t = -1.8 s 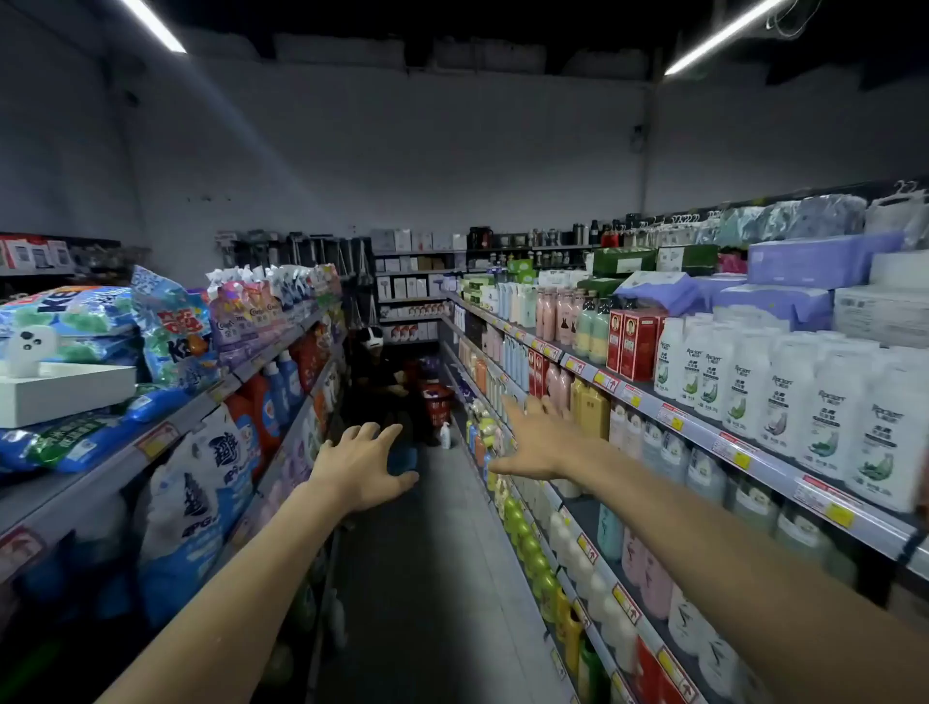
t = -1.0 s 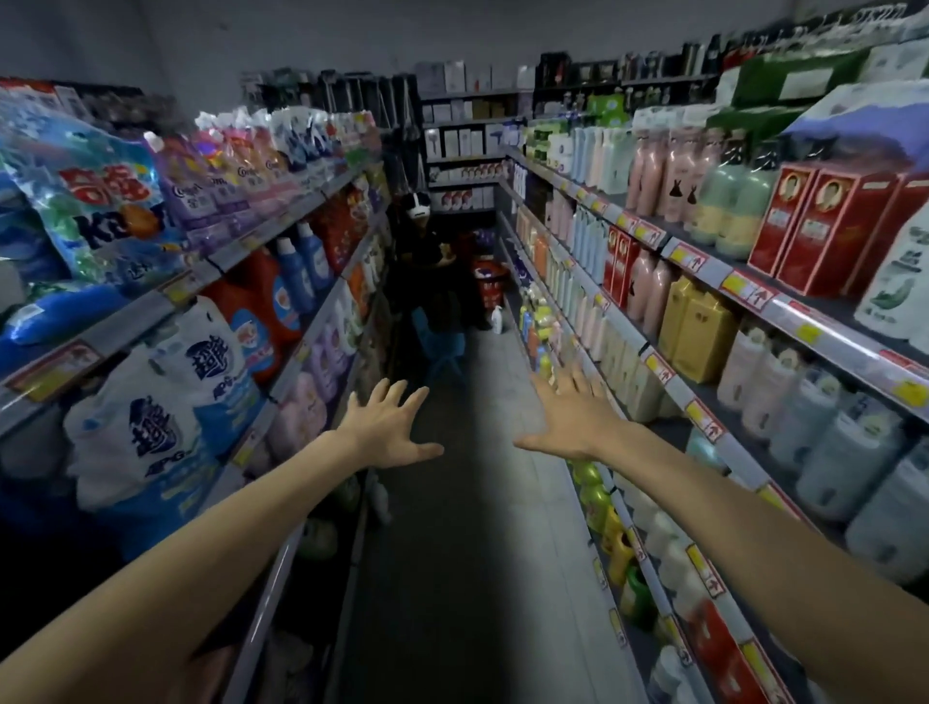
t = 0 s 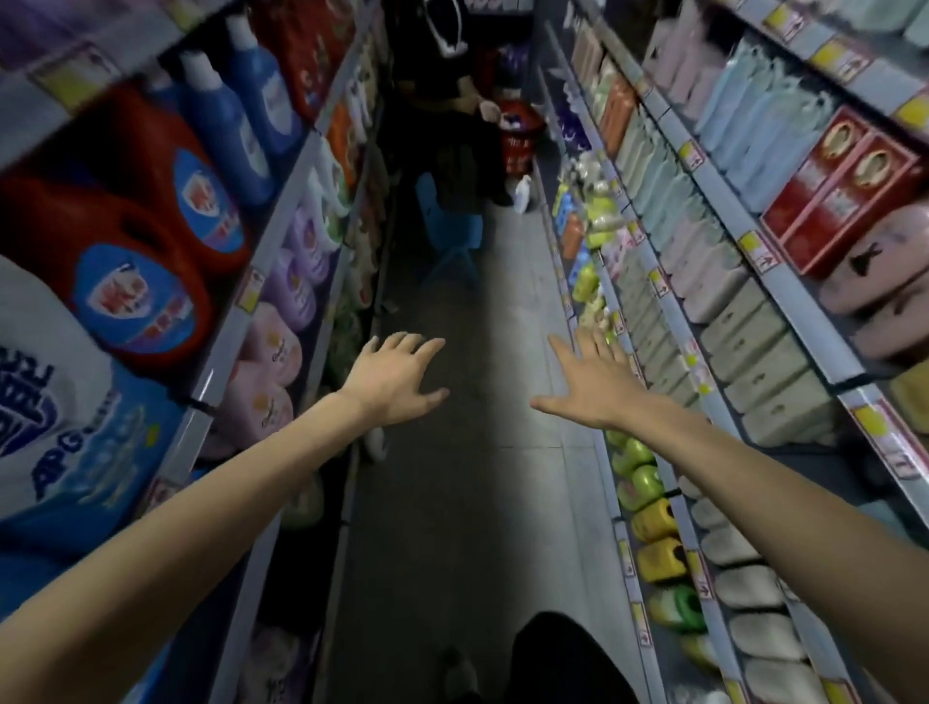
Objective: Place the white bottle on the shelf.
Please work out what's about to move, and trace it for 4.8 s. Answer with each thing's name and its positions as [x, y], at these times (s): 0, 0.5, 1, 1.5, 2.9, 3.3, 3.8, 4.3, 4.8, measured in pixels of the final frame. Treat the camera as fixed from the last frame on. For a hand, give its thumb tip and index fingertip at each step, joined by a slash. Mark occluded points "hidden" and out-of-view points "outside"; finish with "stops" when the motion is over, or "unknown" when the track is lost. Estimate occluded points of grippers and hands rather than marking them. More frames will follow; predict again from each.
left hand: [448, 390]/[438, 333] [439, 293]/[432, 255] [449, 210]/[446, 179] [462, 142]/[465, 121] [537, 94]/[555, 87] [533, 83]/[549, 75] [527, 107]/[539, 109] [556, 155]/[567, 148] [563, 167]/[572, 158]
right hand: [531, 396]/[558, 328] [514, 290]/[533, 251] [502, 207]/[519, 180] [502, 148]/[519, 133] [555, 96]/[576, 95] [548, 81]/[566, 94] [539, 104]/[556, 110] [556, 160]/[571, 152] [562, 172]/[575, 160]

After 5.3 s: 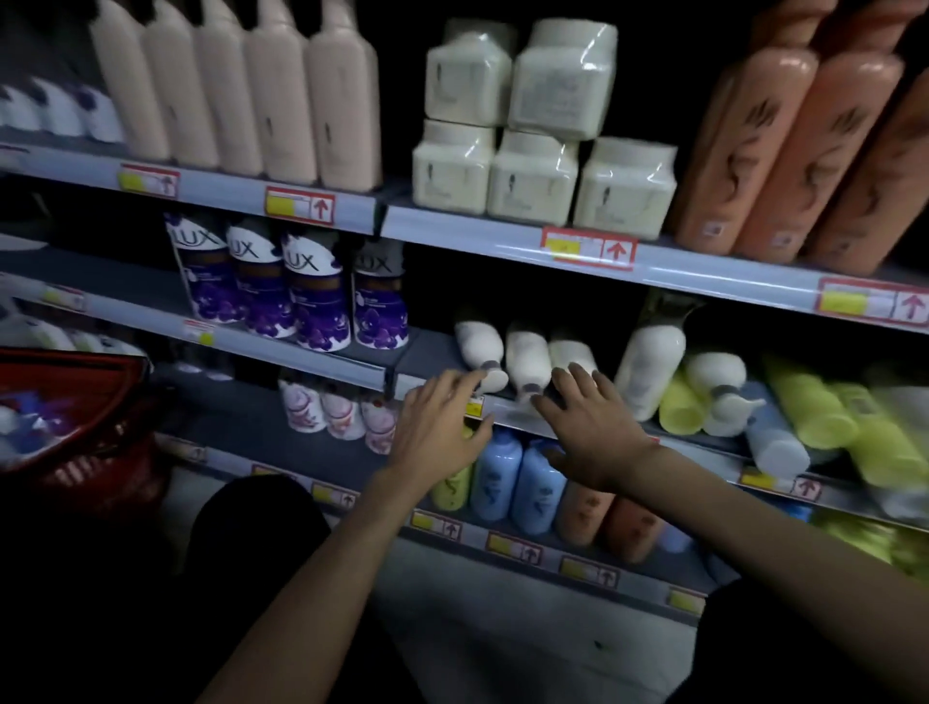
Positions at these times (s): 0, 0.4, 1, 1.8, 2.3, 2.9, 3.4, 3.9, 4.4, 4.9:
white pump bottle: [480, 350] [480, 350] [480, 350] [480, 350] [481, 341] [458, 317] [457, 310] [444, 302] [436, 292] [434, 299]
left hand: [489, 416]/[481, 372] [489, 429]/[477, 380] [483, 395]/[476, 352] [494, 395]/[490, 358] [496, 378]/[487, 349] [452, 305]/[432, 299] [458, 291]/[438, 272] [436, 330]/[429, 313] [430, 326]/[418, 305] [437, 344]/[428, 319]
right hand: [544, 453]/[541, 393] [534, 451]/[535, 387] [511, 420]/[517, 373] [504, 422]/[511, 377] [502, 414]/[506, 355] [481, 376]/[488, 336] [448, 352]/[470, 324] [425, 327]/[451, 326] [425, 306]/[452, 326] [455, 339]/[460, 318]

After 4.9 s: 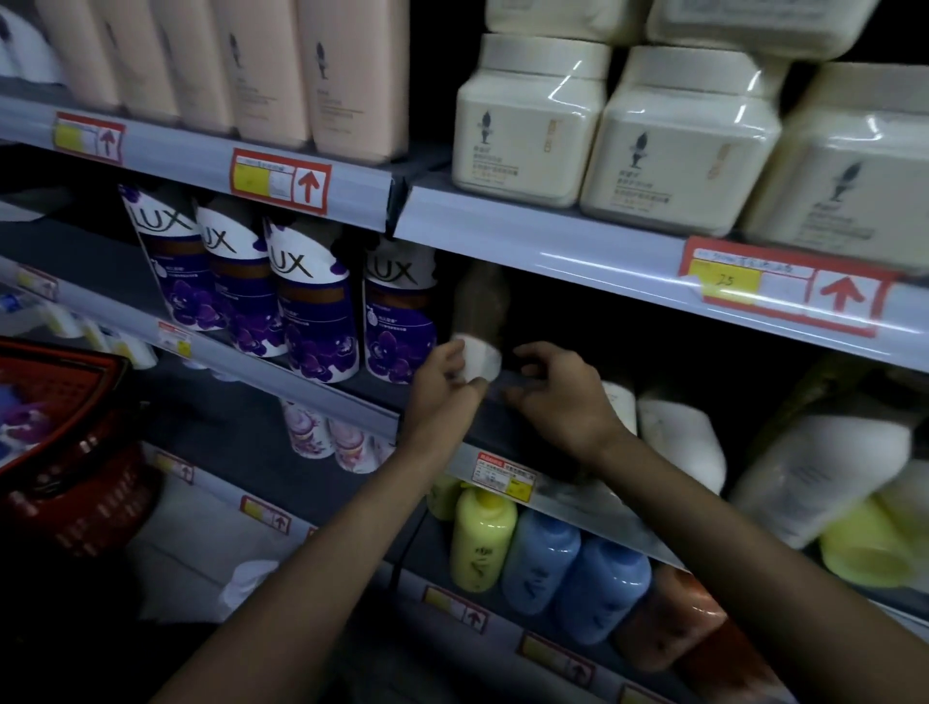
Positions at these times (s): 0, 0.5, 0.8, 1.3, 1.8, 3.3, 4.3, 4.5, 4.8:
white pump bottle: [479, 328] [503, 343] stops
white pump bottle: [620, 406] [604, 416] [606, 421] [594, 415] [568, 400] [471, 339] [462, 353] stops
left hand: [478, 391]/[469, 352] [608, 458]/[594, 415] [620, 474]/[600, 406] [608, 450]/[578, 401] [568, 408]/[535, 402] [455, 360]/[439, 332] [524, 431]/[519, 395] [615, 465]/[607, 418] [671, 468]/[660, 434]
right hand: [505, 391]/[515, 357] [625, 446]/[618, 413] [627, 459]/[613, 416] [646, 469]/[621, 418] [604, 473]/[611, 394] [443, 383]/[476, 360] [608, 451]/[610, 397] [658, 463]/[671, 409] [692, 444]/[699, 427]

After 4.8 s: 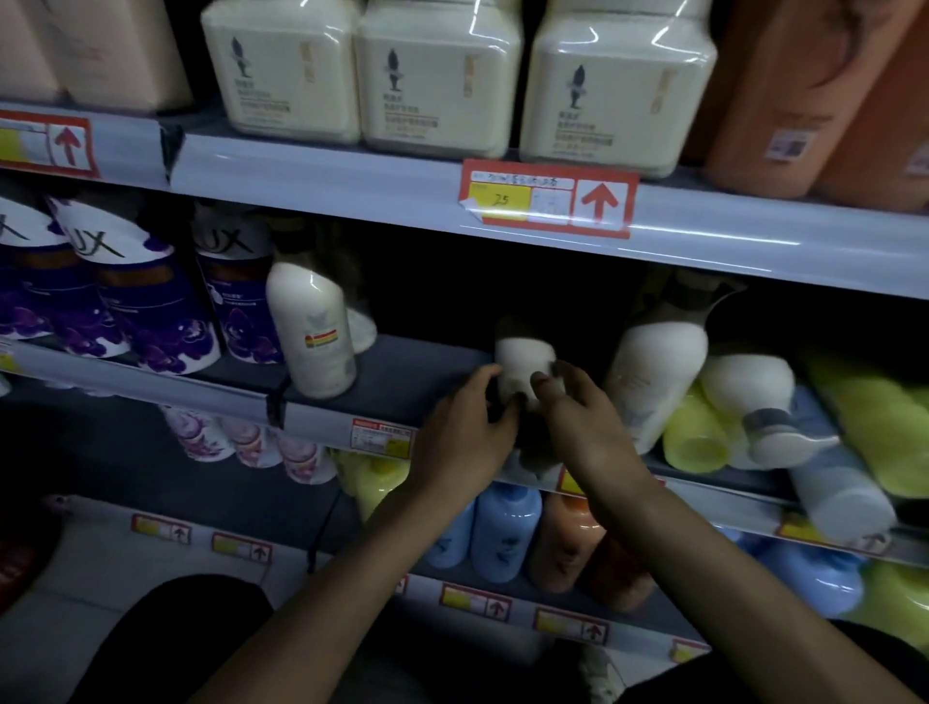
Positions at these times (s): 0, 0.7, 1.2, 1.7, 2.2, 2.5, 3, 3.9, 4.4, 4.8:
white pump bottle: [525, 375] [488, 378] [468, 382] [445, 327] [416, 300] [401, 292] [397, 295] [404, 311] stops
left hand: [522, 398]/[514, 370] [494, 380]/[484, 385] [453, 367]/[459, 388] [375, 330]/[400, 347] [417, 339]/[393, 310] [417, 330]/[391, 304] [402, 329]/[388, 315] [623, 404]/[606, 342] [673, 413]/[622, 346] [674, 411]/[627, 347]
right hand: [539, 373]/[552, 358] [543, 397]/[519, 371] [468, 411]/[495, 332] [426, 377]/[466, 327] [392, 328]/[433, 340] [383, 316]/[409, 347] [392, 346]/[425, 333] [670, 413]/[711, 378] [655, 442]/[674, 402] [655, 450]/[678, 401]

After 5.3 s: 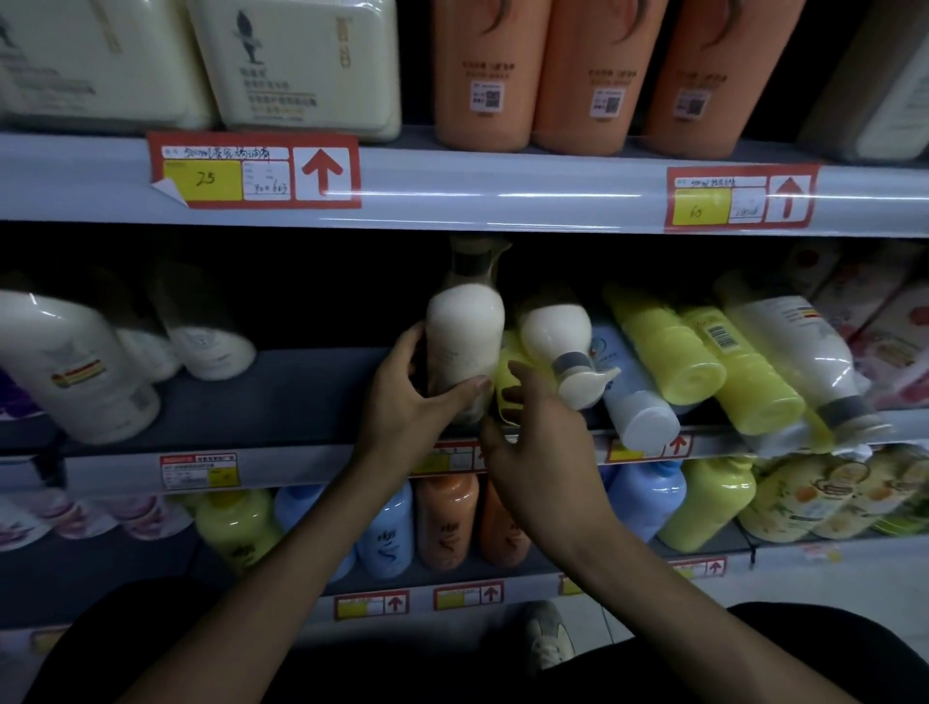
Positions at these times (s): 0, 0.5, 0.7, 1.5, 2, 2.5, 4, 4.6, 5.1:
white pump bottle: [464, 341] [401, 340] [376, 342] [231, 330] [198, 336] [185, 346] stops
white pump bottle: [560, 344] [560, 344] [560, 344] [560, 344] [560, 344] [560, 344] [546, 334] [561, 333] [588, 386]
left hand: [483, 381]/[440, 319] [423, 385]/[377, 328] [404, 381]/[354, 329] [260, 372]/[200, 327] [225, 368]/[127, 321] [203, 388]/[164, 376] [509, 371]/[517, 330] [503, 370]/[519, 317] [502, 397]/[510, 316]
right hand: [488, 417]/[501, 368] [448, 420]/[469, 359] [434, 415]/[452, 355] [238, 396]/[266, 329] [233, 398]/[235, 338] [242, 426]/[250, 341] [503, 320]/[549, 345] [517, 308]/[554, 347] [604, 401]/[612, 451]

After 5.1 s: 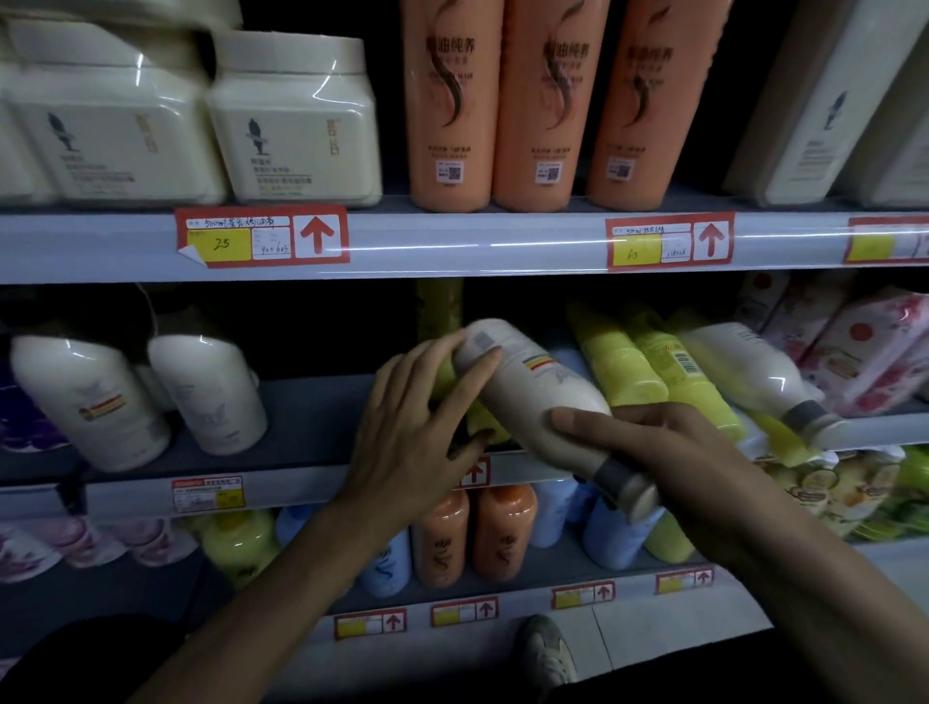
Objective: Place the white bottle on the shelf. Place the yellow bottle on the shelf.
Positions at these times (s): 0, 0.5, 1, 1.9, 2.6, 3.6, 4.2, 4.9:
white pump bottle: [543, 406] [464, 462] [354, 408] [315, 349] [297, 340] [269, 371] stops
left hand: [480, 418]/[484, 346] [446, 501]/[417, 413] [377, 477]/[329, 417] [282, 424]/[271, 383] [273, 426]/[266, 374] [506, 463]/[504, 382] [792, 441]/[792, 380] [776, 451]/[798, 360]
right hand: [558, 418]/[572, 462] [526, 418]/[488, 474] [357, 467]/[364, 440] [276, 384]/[308, 371] [254, 371]/[292, 365] [549, 457]/[561, 373] [790, 418]/[831, 387] [769, 401]/[785, 390]

